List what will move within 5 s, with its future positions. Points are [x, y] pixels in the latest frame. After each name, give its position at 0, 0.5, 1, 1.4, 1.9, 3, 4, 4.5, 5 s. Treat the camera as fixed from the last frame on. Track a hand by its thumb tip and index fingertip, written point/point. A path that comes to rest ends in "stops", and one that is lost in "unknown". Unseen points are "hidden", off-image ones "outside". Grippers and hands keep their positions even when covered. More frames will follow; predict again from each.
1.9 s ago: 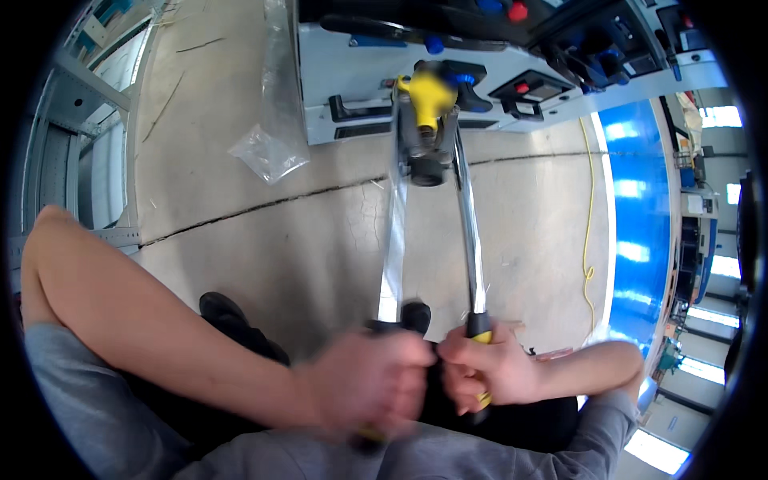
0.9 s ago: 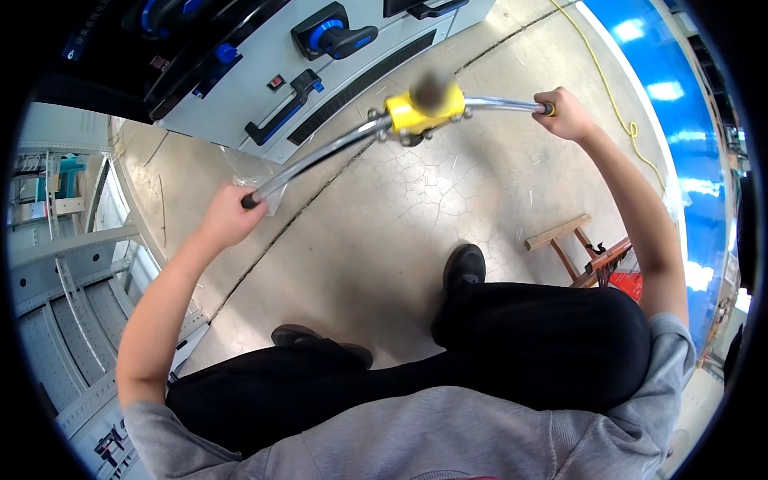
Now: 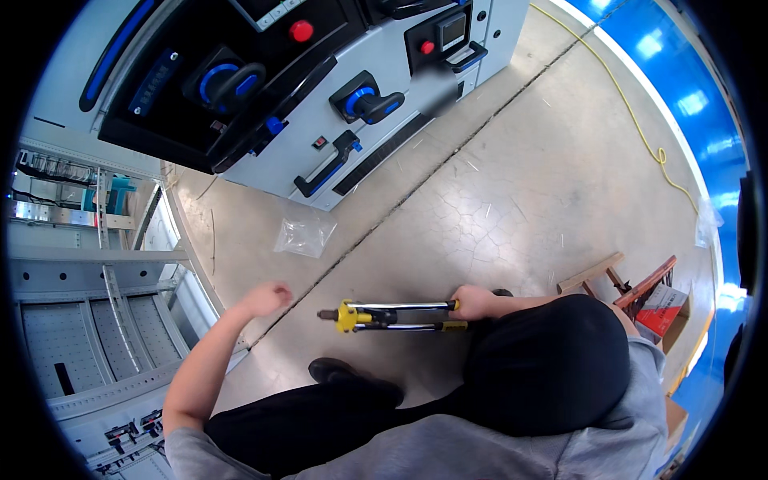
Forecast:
yellow long-handled rivet tool: [374, 317] [369, 275] stops
grey metal switchgear drawer: [362, 110] [362, 110] [367, 109] [371, 109] [390, 114] [444, 199] [461, 249] [450, 266] [449, 264]
left hand: [287, 301]/[289, 301] [347, 208]/[337, 182] [361, 147]/[337, 170] [360, 152]/[337, 175] [384, 168]/[362, 194] [470, 273]/[462, 275] [480, 307]/[473, 300] [480, 301]/[466, 290] [478, 301]/[461, 287]
right hand: [450, 314]/[457, 311] [453, 184]/[455, 163] [451, 78]/[456, 66] [447, 83]/[460, 73] [471, 98]/[483, 88] [558, 169]/[560, 153] [415, 234]/[409, 234] [431, 271]/[428, 269] [423, 279]/[423, 276]

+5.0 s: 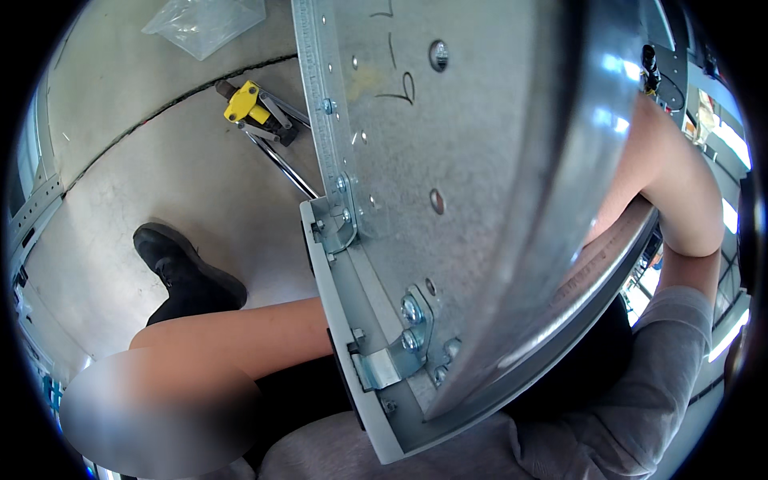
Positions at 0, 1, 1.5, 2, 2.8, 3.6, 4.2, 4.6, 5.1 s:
grey metal switchgear drawer: [516, 240] [487, 245] [435, 133] [504, 54] [495, 41] [510, 112] [528, 94] [537, 106] [449, 83]
left hand: [461, 270]/[445, 237] [451, 270]/[434, 231] [440, 252]/[429, 213] [415, 238]/[398, 212] [412, 234]/[396, 215] [417, 274]/[429, 252] [435, 235]/[430, 226] [444, 248]/[436, 230] [380, 237]/[367, 219]
right hand: [481, 248]/[460, 228] [456, 233]/[462, 209] [707, 169]/[661, 139] [600, 180]/[590, 171] [619, 158]/[605, 159] [476, 146]/[484, 142] [445, 154]/[448, 148] [435, 182]/[436, 178] [405, 204]/[405, 202]

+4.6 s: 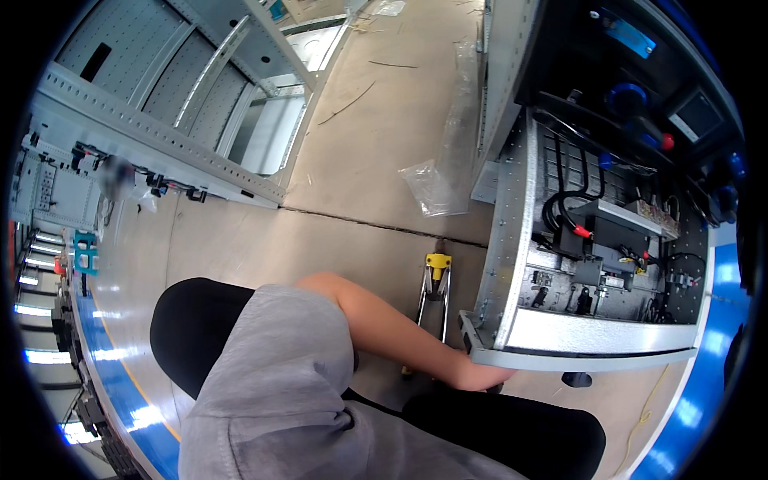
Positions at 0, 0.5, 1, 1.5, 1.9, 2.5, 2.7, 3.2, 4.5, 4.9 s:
grey metal switchgear drawer: [594, 288] [550, 275] [596, 274] [609, 282] [612, 287] [621, 295] [623, 305] stops
left hand: [517, 370]/[516, 368] [481, 355]/[478, 344] [492, 349]/[498, 331] [501, 336]/[500, 320] [501, 333]/[501, 318] [507, 334]/[508, 317] [505, 346]/[511, 319] [508, 346]/[513, 319] [507, 349]/[514, 324] [507, 343]/[514, 316]
right hand: [527, 354]/[529, 352] [501, 363]/[501, 364] [507, 368]/[505, 366] [352, 423]/[348, 439] [352, 424]/[334, 435] stops

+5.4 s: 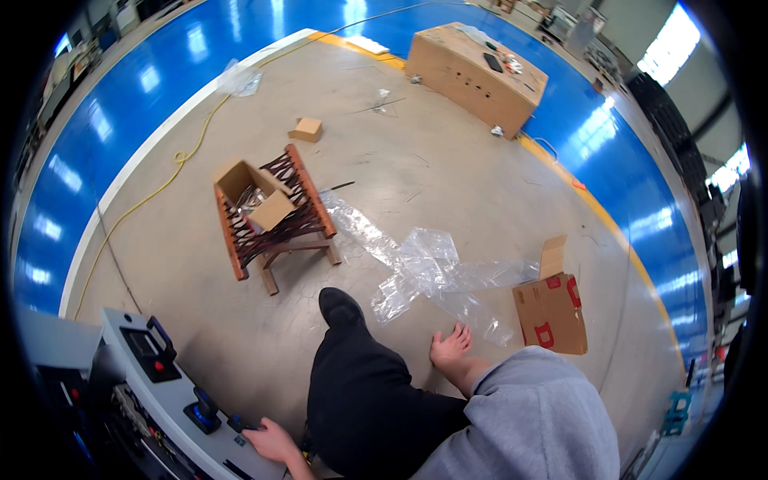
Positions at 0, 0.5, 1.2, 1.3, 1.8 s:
grey metal switchgear drawer: [168, 414] [179, 426] [183, 421] [187, 422] [201, 435]
left hand: [260, 424]/[257, 431] [269, 421]/[262, 429] [271, 423]/[267, 433] [271, 425]/[268, 435] [277, 430]/[276, 439]
right hand: [440, 333]/[462, 322] [441, 322]/[464, 312] [308, 332]/[309, 296] [306, 327]/[307, 296] [307, 322]/[310, 296]

